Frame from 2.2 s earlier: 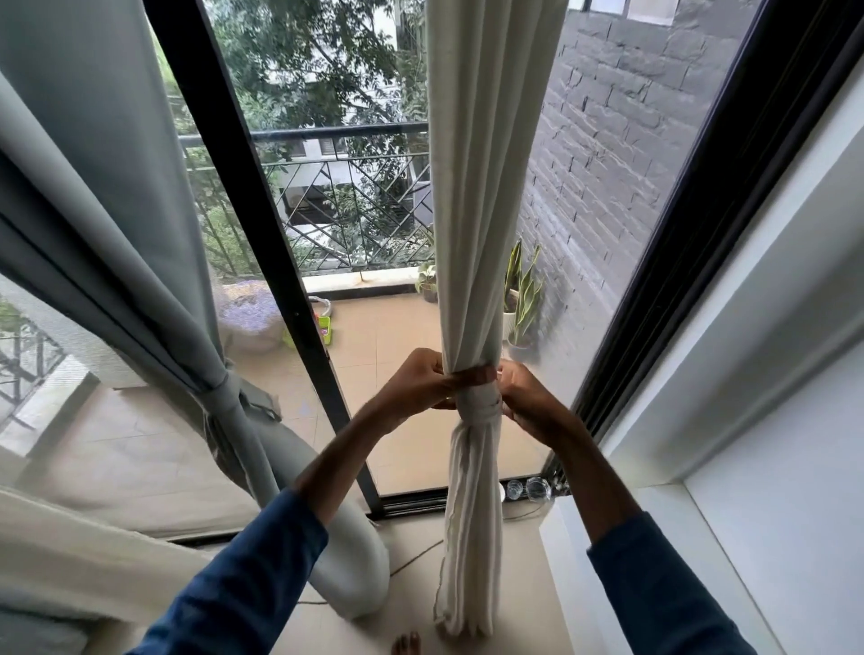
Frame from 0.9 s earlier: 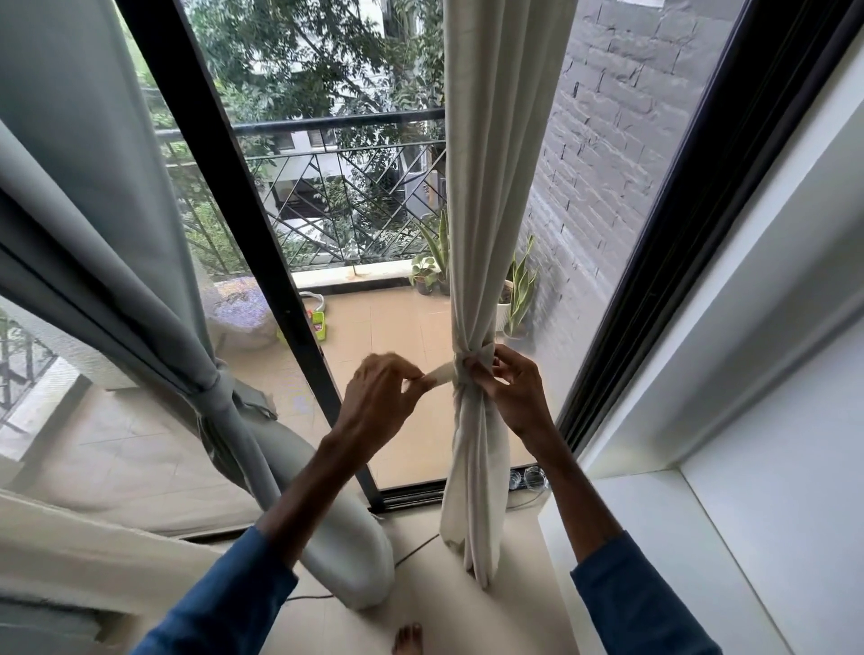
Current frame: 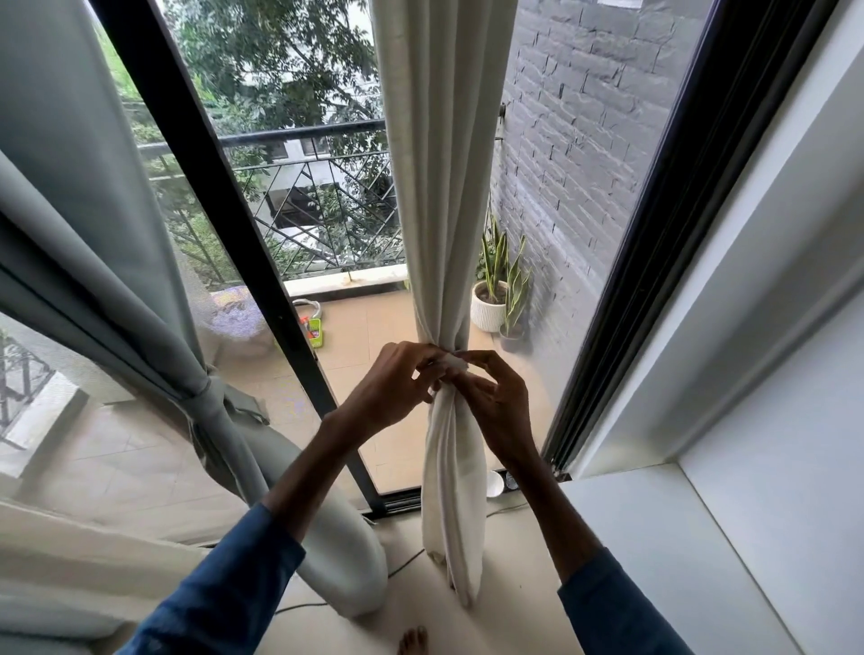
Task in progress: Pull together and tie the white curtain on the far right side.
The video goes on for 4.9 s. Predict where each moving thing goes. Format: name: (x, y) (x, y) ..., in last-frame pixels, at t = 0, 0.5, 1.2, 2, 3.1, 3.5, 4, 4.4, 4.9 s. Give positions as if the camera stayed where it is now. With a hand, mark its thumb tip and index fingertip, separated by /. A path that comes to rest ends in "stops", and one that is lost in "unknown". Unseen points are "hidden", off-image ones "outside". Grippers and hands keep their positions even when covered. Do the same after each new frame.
white curtain: (444, 294) (416, 293) (426, 296) (432, 297) (440, 291) (435, 294) (436, 300) (437, 298) (457, 303)
white fabric tieback strap: (451, 366) (438, 368) (436, 382) (444, 374) (446, 370) (445, 372) (447, 383) (444, 385) (456, 365)
left hand: (449, 362)/(460, 361) (438, 343)/(423, 354) (441, 351)/(427, 354) (436, 363)/(438, 350) (445, 356)/(447, 347) (437, 356)/(441, 357) (450, 376)/(442, 362) (447, 376)/(445, 357) (445, 377)/(419, 332)
right hand: (454, 374)/(458, 360) (447, 372)/(451, 382) (444, 377)/(452, 383) (458, 367)/(465, 367) (456, 364)/(455, 355) (453, 362)/(456, 355) (451, 365)/(468, 353) (450, 367)/(453, 371) (479, 350)/(476, 339)

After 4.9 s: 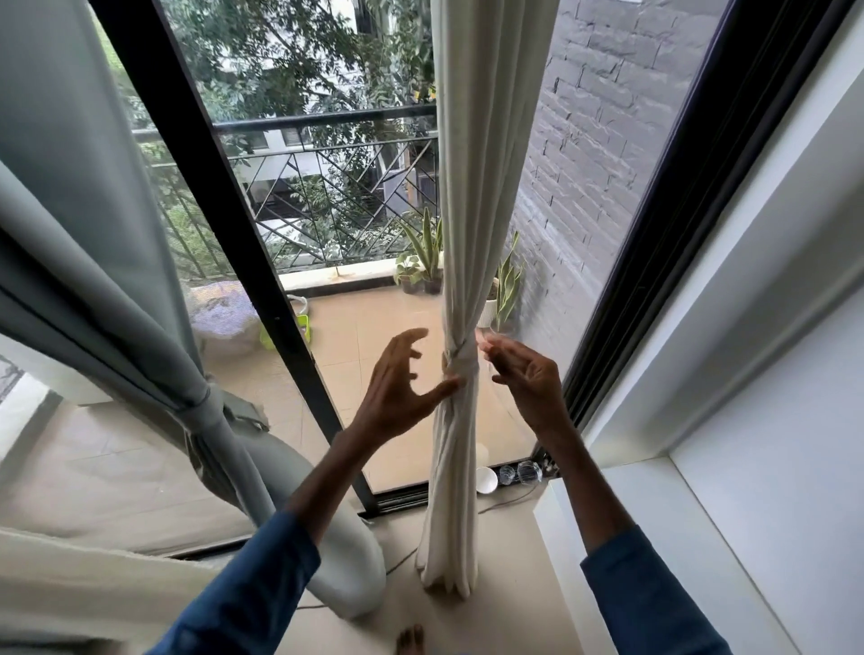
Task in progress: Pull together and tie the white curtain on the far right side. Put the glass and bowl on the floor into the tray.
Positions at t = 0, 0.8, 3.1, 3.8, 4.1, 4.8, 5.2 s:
small clear drinking glass: (506, 474) (506, 474) (498, 460) (491, 595) outside outside outside
clear glass bowl: (529, 471) (529, 471) (518, 477) outside outside outside outside
left hand: (457, 382)/(428, 335) (536, 486)/(534, 493) (488, 465)/(491, 486) (470, 597)/(464, 620) outside outside outside
right hand: (491, 353)/(487, 341) (576, 486)/(567, 488) (510, 489)/(502, 491) outside outside outside outside

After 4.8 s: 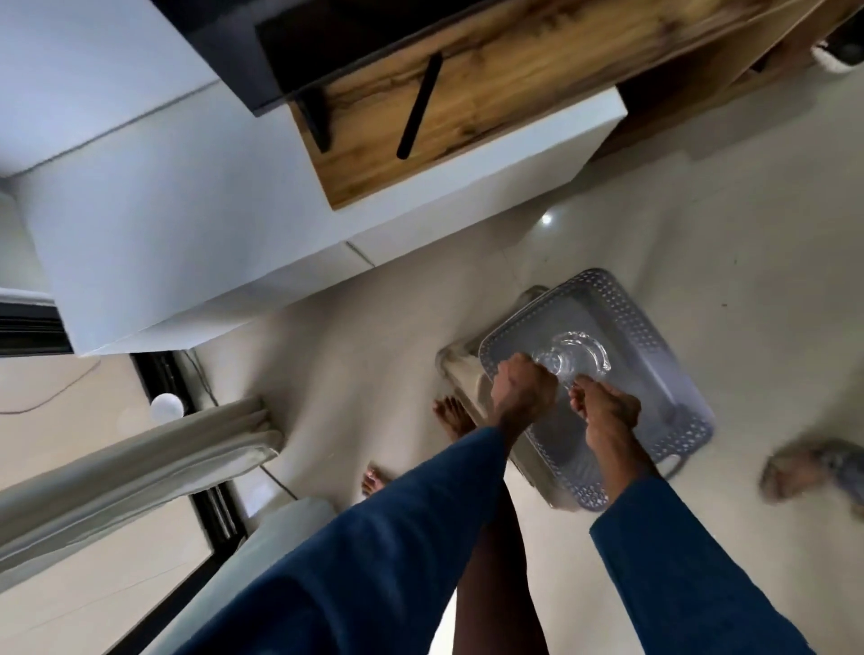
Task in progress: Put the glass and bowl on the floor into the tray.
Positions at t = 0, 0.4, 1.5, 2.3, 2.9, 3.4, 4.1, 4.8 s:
white curtain: (115, 486) (115, 486) (115, 486) outside (171, 619) outside outside outside
small clear drinking glass: (548, 363) (543, 343) (533, 355) stops
white ceramic bowl: (166, 408) (166, 408) (166, 408) (166, 408) (166, 410) (169, 423) (240, 379) (560, 404)
left hand: (540, 380)/(546, 395) (532, 366)/(535, 374) (271, 391)/(278, 412) (120, 428)/(118, 428) (189, 437)/(186, 441) (162, 459)/(165, 459) (221, 455)/(235, 461) (485, 438)/(489, 430)
right hand: (571, 382)/(579, 388) (583, 369)/(596, 375) (317, 385)/(321, 390) (159, 414)/(161, 422) (176, 405)/(192, 412) (185, 417)/(195, 429) (268, 382)/(272, 415) (580, 421)/(561, 452)

